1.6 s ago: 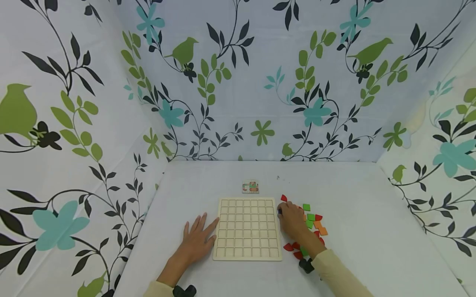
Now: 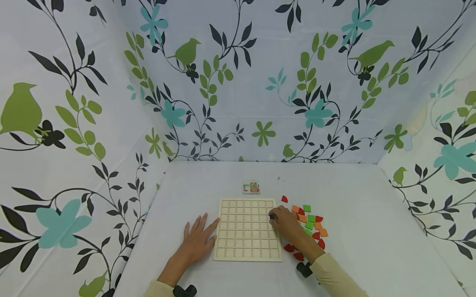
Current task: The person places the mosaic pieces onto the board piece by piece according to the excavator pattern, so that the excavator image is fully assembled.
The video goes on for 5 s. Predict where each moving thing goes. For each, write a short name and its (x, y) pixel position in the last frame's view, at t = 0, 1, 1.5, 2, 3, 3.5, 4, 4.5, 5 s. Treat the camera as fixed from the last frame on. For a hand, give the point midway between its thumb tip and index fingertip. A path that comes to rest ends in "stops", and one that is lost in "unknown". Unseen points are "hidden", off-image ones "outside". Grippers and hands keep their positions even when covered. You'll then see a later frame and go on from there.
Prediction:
orange square tile: (295, 209) (295, 208) (288, 205) (286, 209) (274, 223) (272, 226) stops
right hand: (264, 218) (290, 207) (284, 204) (281, 208) (269, 223) (266, 227) (266, 222) (275, 201) (278, 200)

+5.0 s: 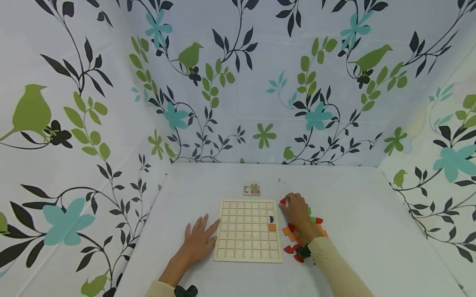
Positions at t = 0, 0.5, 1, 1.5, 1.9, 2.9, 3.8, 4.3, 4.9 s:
red quarter-circle tile: (283, 202) (281, 208) (280, 218) (272, 233) stops
right hand: (279, 202) (276, 208) (274, 220) (266, 236) (265, 238) (266, 238) (273, 228) (294, 212) (287, 211)

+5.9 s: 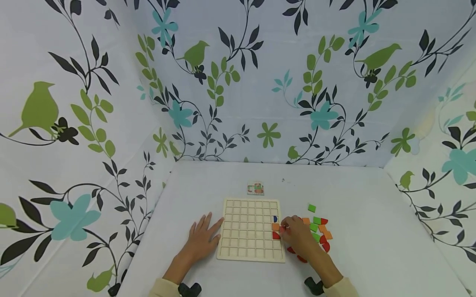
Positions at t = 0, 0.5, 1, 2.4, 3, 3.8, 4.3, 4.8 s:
red quarter-circle tile: (282, 229) (276, 241) stops
red quarter-circle tile: (300, 221) (300, 221) (300, 221) (300, 221) (295, 210) (272, 206) (267, 207) (267, 210)
right hand: (276, 230) (270, 246) (268, 246) (294, 224) (289, 211) (266, 208) (260, 210) (261, 214)

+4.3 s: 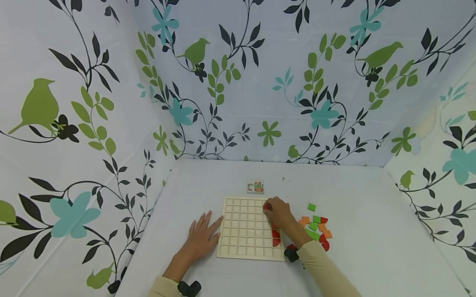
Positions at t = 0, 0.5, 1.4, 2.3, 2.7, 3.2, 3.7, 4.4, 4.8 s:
green square tile: (312, 207) (312, 207) (313, 205) (306, 205) (293, 205) (269, 216) stops
right hand: (260, 209) (260, 212) (307, 203) (301, 205) (286, 205) (264, 215) (261, 219) (278, 215) (304, 219)

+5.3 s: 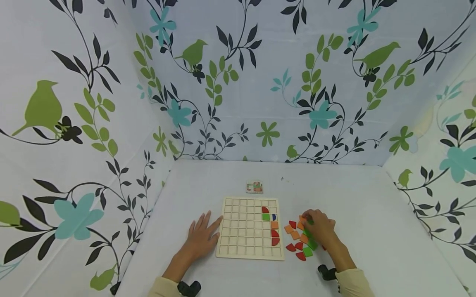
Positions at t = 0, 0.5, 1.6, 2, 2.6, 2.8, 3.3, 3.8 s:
orange square tile: (303, 219) (299, 215) (272, 219) (267, 223) stops
green square tile: (315, 218) (315, 218) (315, 218) (315, 218) (315, 218) (315, 217) (315, 216) (305, 216)
right hand: (298, 219) (294, 215) (267, 217) (261, 225) (268, 223) (288, 217) (307, 216) (299, 216)

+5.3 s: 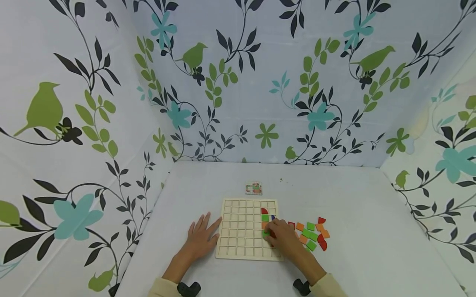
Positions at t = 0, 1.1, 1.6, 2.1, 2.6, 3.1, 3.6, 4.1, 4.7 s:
green square tile: (307, 233) (310, 233) (307, 230) (299, 224) (275, 233) (267, 241) stops
right hand: (261, 234) (307, 231) (301, 230) (292, 225) (268, 234) (261, 242) (260, 243) (260, 244) (284, 221)

